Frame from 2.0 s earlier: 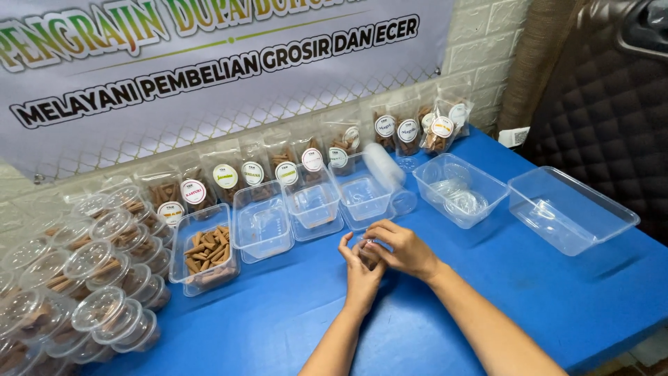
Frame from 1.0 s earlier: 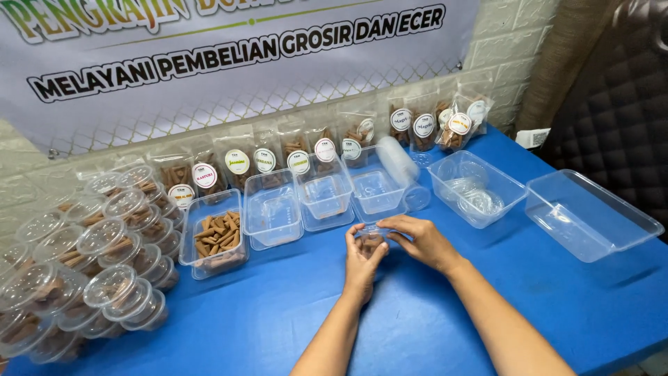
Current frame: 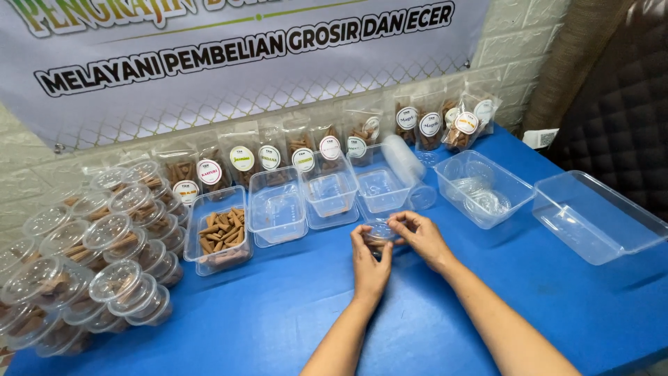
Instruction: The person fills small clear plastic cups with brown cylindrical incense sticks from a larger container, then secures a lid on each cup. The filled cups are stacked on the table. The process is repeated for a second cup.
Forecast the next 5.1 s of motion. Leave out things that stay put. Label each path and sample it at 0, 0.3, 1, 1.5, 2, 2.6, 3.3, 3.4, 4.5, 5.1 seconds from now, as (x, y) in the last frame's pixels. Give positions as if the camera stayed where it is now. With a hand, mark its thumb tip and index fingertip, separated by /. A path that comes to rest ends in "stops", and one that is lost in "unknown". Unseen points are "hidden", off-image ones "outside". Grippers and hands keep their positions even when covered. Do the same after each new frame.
small clear plastic cup: (376, 240) (378, 239) (382, 244) (382, 249) (382, 255) (375, 247) (379, 237) (378, 237) (354, 269) (131, 287)
round clear plastic lid: (380, 229) (381, 228) (382, 238) (382, 244) (382, 251) (375, 243) (379, 231) (379, 230) (353, 263) (126, 279)
left hand: (391, 244)/(370, 228) (385, 245)/(374, 234) (376, 243)/(370, 232) (361, 236)/(370, 232) (367, 236)/(373, 237) (358, 233)/(362, 226) (400, 242)/(370, 217) (399, 242)/(368, 217) (367, 281)/(340, 251) (161, 271)/(92, 286)
right hand: (390, 221)/(388, 221) (390, 225)/(389, 219) (390, 227)/(389, 230) (387, 230)/(387, 233) (386, 234)/(388, 238) (384, 240)/(384, 235) (393, 237)/(389, 219) (393, 237)/(389, 219) (378, 269)/(363, 251) (375, 263)/(359, 251)

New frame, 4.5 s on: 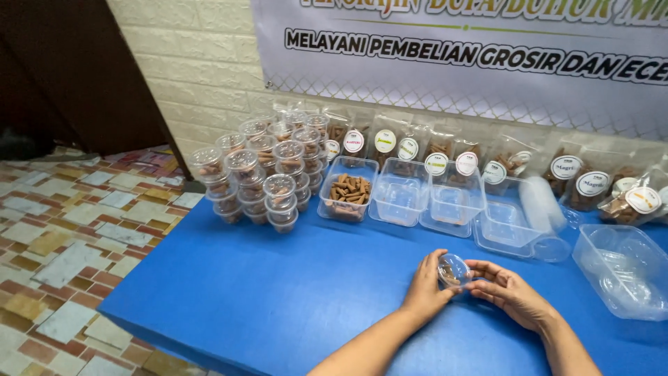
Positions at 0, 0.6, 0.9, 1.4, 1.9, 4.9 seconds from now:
small clear plastic cup: (451, 274) (293, 192) (269, 180) (271, 177) stops
round clear plastic lid: (453, 268) (293, 185) (269, 172) (271, 170) stops
left hand: (460, 290)/(445, 252) (313, 192)/(276, 178) (286, 182)/(246, 166) (289, 178)/(246, 164) (294, 182)/(244, 171) unknown
right hand: (476, 285)/(465, 264) (476, 278)/(462, 261) (476, 278)/(461, 262) (476, 278)/(461, 263) (475, 280)/(461, 264) (541, 265)/(553, 247)

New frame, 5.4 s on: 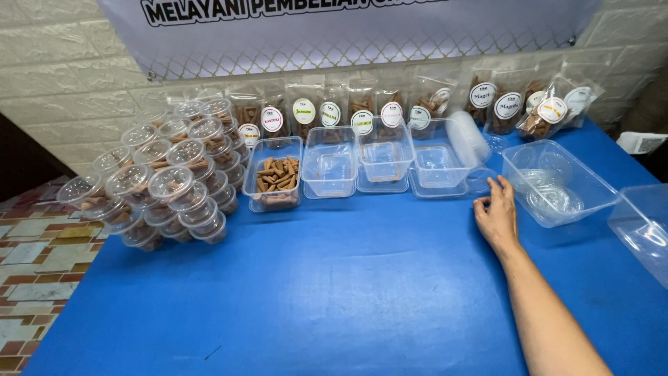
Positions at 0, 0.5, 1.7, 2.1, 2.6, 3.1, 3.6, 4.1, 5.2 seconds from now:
small clear plastic cup: (480, 182) (481, 184) (478, 189) (393, 229) (375, 226) (308, 219) (311, 215) stops
right hand: (478, 202)/(490, 179) (480, 203)/(492, 181) (488, 194)/(491, 187) (410, 225)/(403, 216) (395, 233)/(389, 213) (399, 235)/(391, 224) (411, 206)/(400, 184) (400, 171)/(394, 162) (358, 179)/(352, 175)

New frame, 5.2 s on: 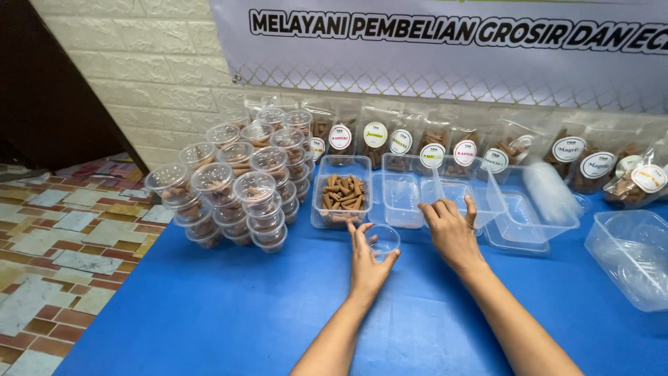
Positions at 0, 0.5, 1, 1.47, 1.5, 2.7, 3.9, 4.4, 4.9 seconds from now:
small clear plastic cup: (381, 242) (358, 234) (368, 236) (373, 237) (373, 237) (385, 245) (368, 237) stops
left hand: (400, 253)/(373, 225) (376, 239)/(344, 224) (389, 241)/(357, 219) (393, 244)/(363, 221) (393, 244)/(363, 221) (406, 257)/(377, 231) (387, 245)/(349, 224) (388, 244)/(358, 227) (389, 243)/(353, 225)
right hand: (429, 214)/(423, 208) (366, 216)/(358, 208) (379, 213)/(375, 216) (385, 213)/(381, 218) (384, 212)/(381, 219) (374, 219)/(380, 217) (343, 200)/(349, 207) (354, 208)/(350, 213) (358, 192)/(358, 191)

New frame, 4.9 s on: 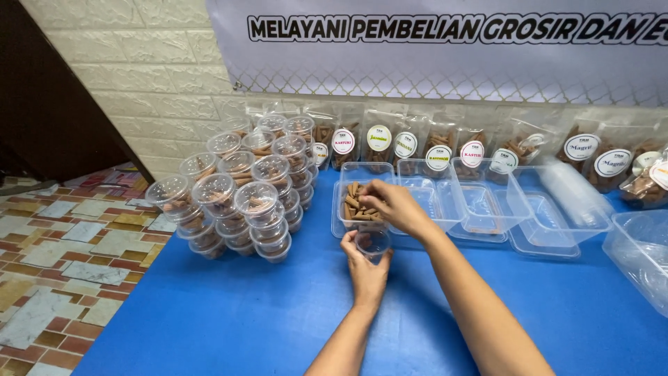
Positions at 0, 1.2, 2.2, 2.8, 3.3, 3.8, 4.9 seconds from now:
left hand: (394, 250)/(356, 232) (398, 253)/(370, 233) stops
right hand: (360, 199)/(360, 198) (360, 207)/(364, 208) (351, 221)/(365, 224) (378, 210)/(376, 204) (371, 242)/(368, 239) (370, 245)/(372, 243) (357, 214)/(370, 224)

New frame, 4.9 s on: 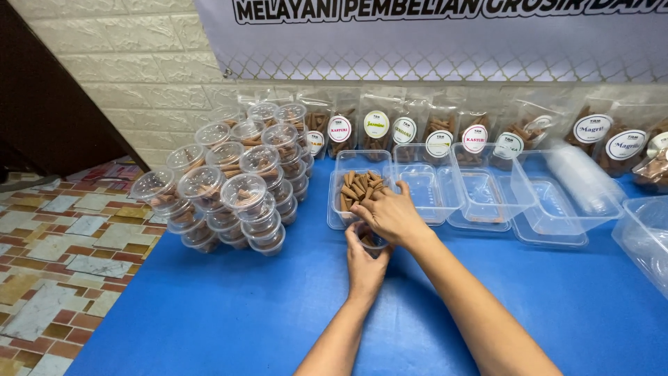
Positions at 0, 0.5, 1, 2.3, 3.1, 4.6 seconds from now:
brown incense cone: hidden hidden (368, 199) (367, 232) hidden hidden
right hand: (352, 205)/(367, 214) (351, 208)/(369, 218) (364, 200)/(367, 203) (370, 239)/(371, 234) (352, 208)/(368, 216) (353, 212)/(367, 216)

